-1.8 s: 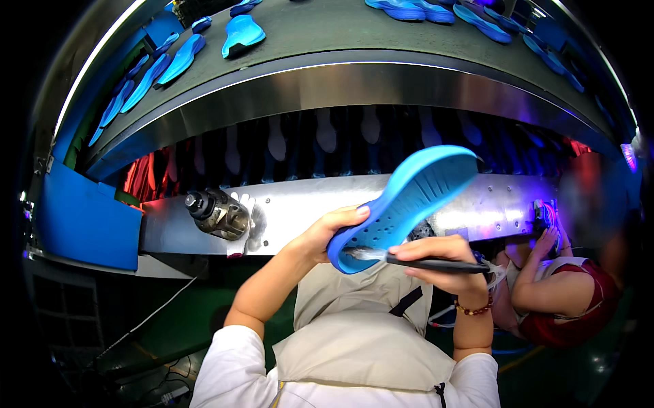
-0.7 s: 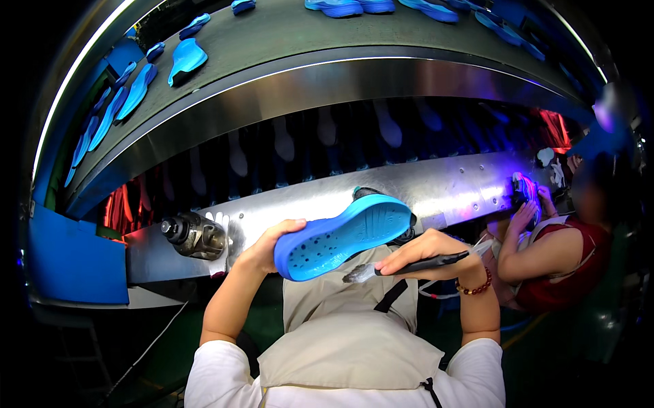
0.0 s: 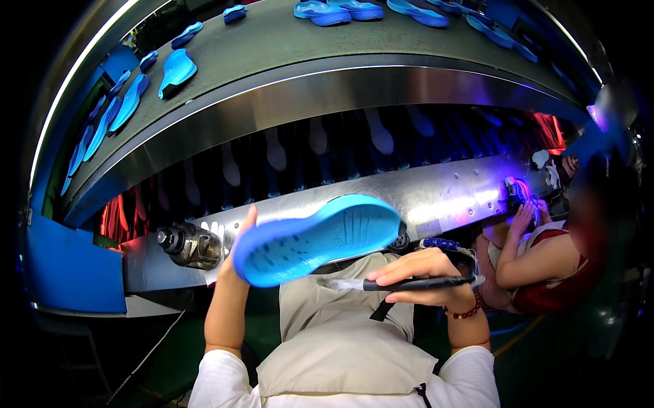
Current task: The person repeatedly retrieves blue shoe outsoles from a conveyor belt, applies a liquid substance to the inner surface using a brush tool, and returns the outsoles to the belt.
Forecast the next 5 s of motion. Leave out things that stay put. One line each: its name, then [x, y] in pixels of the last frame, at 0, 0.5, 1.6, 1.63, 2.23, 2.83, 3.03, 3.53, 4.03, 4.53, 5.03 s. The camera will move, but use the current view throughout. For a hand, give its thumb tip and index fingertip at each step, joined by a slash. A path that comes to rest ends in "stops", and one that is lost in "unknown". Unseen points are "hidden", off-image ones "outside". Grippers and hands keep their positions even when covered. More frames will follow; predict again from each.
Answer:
black-handled glue brush: [407, 285] [371, 244] [373, 278] [374, 287] [390, 227] [398, 258] [394, 260] [403, 277] [422, 260] [437, 207] [428, 228]
blue shoe outsole: [317, 241] [332, 235] [302, 220] [298, 220] [311, 163] [326, 160] [335, 157] [386, 225] [368, 237] [378, 220] [237, 44]
left hand: [257, 214]/[299, 217] [287, 207]/[336, 200] [246, 204]/[291, 186] [244, 204]/[289, 186] [246, 189]/[312, 152] [281, 190]/[325, 167] [283, 187]/[329, 165] [351, 203]/[370, 212] [353, 216]/[364, 226] [347, 207]/[371, 215] [200, 73]/[239, 48]
right hand: [386, 297]/[375, 282] [361, 253]/[356, 240] [362, 280]/[354, 270] [362, 290]/[354, 281] [391, 236]/[383, 218] [380, 261]/[378, 244] [383, 261]/[381, 247] [395, 282]/[385, 275] [415, 268]/[405, 259] [427, 206]/[423, 199] [428, 221]/[415, 217]

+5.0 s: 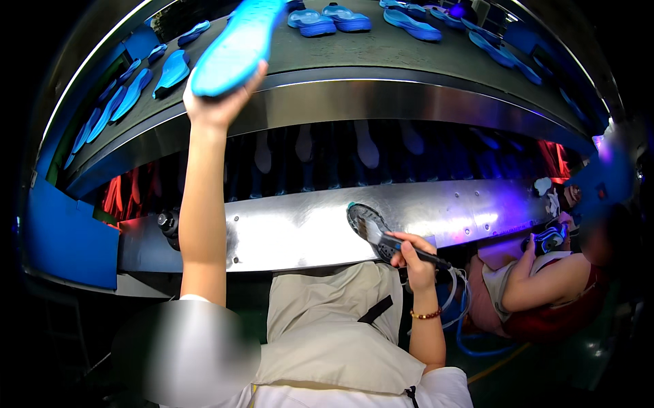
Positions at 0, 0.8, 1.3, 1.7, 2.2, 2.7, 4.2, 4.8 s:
black-handled glue brush: [407, 247] [386, 147] [384, 145] [405, 170] [426, 232] [399, 210] [398, 236] [414, 235]
blue shoe outsole: [239, 46] [222, 47] stops
blue shoe outsole: [312, 22] [327, 13] [399, 16] [392, 33] [314, 222] [357, 247] [369, 234] [359, 216]
blue shoe outsole: [347, 18] [350, 17] [415, 31] [434, 37] stops
blue shoe outsole: [412, 26] [412, 26] [447, 37] [464, 45] stops
left hand: [200, 72]/[238, 51] [325, 35]/[320, 3] [399, 38]/[408, 32] [365, 55]/[352, 52] [282, 221]/[331, 218] [318, 219]/[376, 227] [316, 209]/[364, 214] [300, 200]/[356, 194]
right hand: [407, 240]/[395, 234] [376, 132]/[394, 98] [378, 134]/[392, 103] [396, 164]/[400, 135] [418, 227]/[417, 218] [391, 210]/[389, 201] [382, 248]/[377, 238] [394, 246]/[389, 235]

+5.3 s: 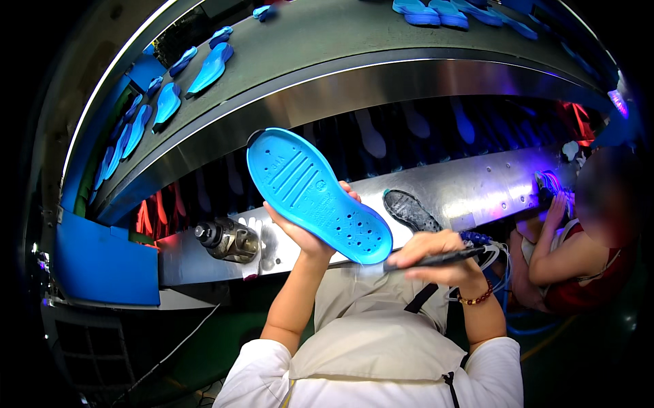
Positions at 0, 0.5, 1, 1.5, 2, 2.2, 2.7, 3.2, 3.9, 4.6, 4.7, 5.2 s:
black-handled glue brush: [421, 262] [408, 265] [416, 266] [422, 271] [434, 239] [438, 266] [388, 277] [409, 248] [401, 238] [414, 268] [409, 254] [440, 239]
blue shoe outsole: [317, 197] [316, 194] [380, 187] [387, 250] [365, 244] [347, 236] [344, 224] [329, 222] [342, 177] [387, 200] [396, 222] [376, 234]
left hand: [263, 204]/[330, 173] [261, 197]/[331, 171] [334, 213]/[370, 201] [361, 237]/[378, 245] [319, 227]/[353, 232] [292, 210]/[332, 218] [305, 204]/[355, 196] [278, 202]/[334, 186] [306, 207]/[345, 186] [346, 189]/[380, 196] [361, 200]/[387, 212] [361, 213]/[374, 233]
right hand: [406, 266]/[400, 254] [399, 274]/[391, 263] [403, 280]/[393, 267] [420, 283]/[405, 276] [427, 262]/[418, 249] [428, 278]/[419, 265] [380, 274]/[374, 266] [393, 270]/[386, 258] [395, 252]/[391, 237] [398, 280]/[390, 268] [401, 274]/[390, 263] [431, 258]/[419, 250]

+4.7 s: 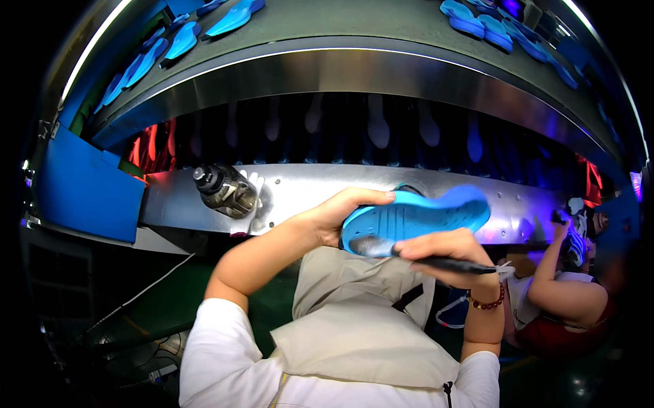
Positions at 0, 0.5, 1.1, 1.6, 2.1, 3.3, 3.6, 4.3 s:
black-handled glue brush: [424, 258] [453, 251] [432, 203] [424, 191] [417, 232] [472, 234] [467, 232] [454, 206]
blue shoe outsole: [415, 221] [395, 229] [405, 199] [397, 199] [376, 192] [289, 6] stops
blue shoe outsole: [462, 18] [462, 18] [462, 18] [462, 18] [462, 18] [469, 14] [415, 38] [418, 215]
left hand: [390, 190]/[407, 208] [388, 205]/[389, 226] [390, 200]/[399, 207] [384, 197]/[392, 203] [351, 184]/[371, 189] [451, 31]/[441, 20] [338, 55]/[331, 44] [369, 184]/[428, 200]
right hand: [411, 275]/[405, 262] [439, 265]/[431, 256] [411, 193]/[410, 208] [411, 180]/[412, 199] [415, 219]/[410, 222] [467, 234]/[467, 224] [466, 231]/[465, 222] [453, 206]/[448, 195]

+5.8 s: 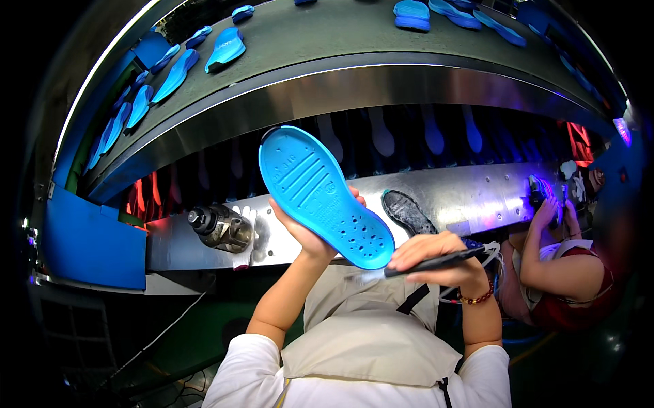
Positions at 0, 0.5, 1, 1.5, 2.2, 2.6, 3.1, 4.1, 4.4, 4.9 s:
black-handled glue brush: [427, 264] [411, 237] [426, 271] [430, 256] [407, 245] [405, 269] [421, 240] [423, 262] [444, 264] [428, 225]
blue shoe outsole: [324, 197] [357, 166] [400, 231] [376, 234] [358, 218] [347, 208] [340, 180] [408, 215] [398, 233] [398, 212]
left hand: [268, 202]/[338, 175] [304, 195]/[365, 179] [366, 218]/[387, 227] [342, 207]/[369, 220] [318, 192]/[370, 187] [297, 183]/[355, 167] [289, 161]/[349, 151] [375, 193]/[395, 206] [386, 211]/[393, 222] [364, 196]/[392, 203]
right hand: [407, 272]/[400, 259] [408, 245]/[401, 233] [416, 283]/[403, 275] [425, 268]/[415, 258] [392, 250]/[387, 236] [390, 275]/[382, 260] [417, 249]/[413, 233] [417, 271]/[407, 265] [437, 270]/[425, 267] [428, 230]/[416, 219]

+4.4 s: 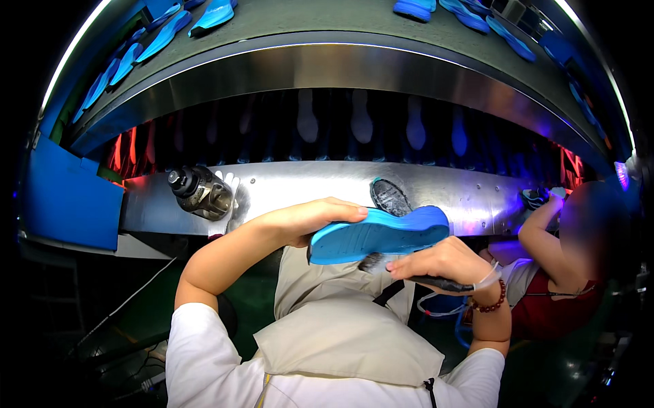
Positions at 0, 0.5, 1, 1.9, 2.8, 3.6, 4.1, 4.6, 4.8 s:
black-handled glue brush: [421, 275] [410, 232] [446, 232] [433, 230] [425, 204] [416, 213] [432, 221] [442, 251] [430, 249]
blue shoe outsole: [378, 234] [380, 210] [360, 132] [284, 0] stops
blue shoe outsole: [415, 8] [415, 8] [415, 8] [406, 8] [379, 215] [382, 217] [373, 189] [362, 175] [365, 171]
left hand: [370, 212]/[373, 221] [347, 190]/[375, 200] [307, 123]/[352, 124] [407, 25]/[409, 7] [342, 180]/[397, 195] [345, 181]/[398, 190] [325, 168]/[384, 165] [303, 159]/[372, 147] [306, 154]/[376, 144]
right hand: [412, 280]/[400, 275] [409, 237]/[399, 223] [441, 229]/[433, 221] [433, 222]/[424, 215] [421, 206]/[417, 194] [400, 219]/[396, 206] [417, 230]/[417, 213] [429, 265]/[426, 251] [417, 259]/[415, 244]

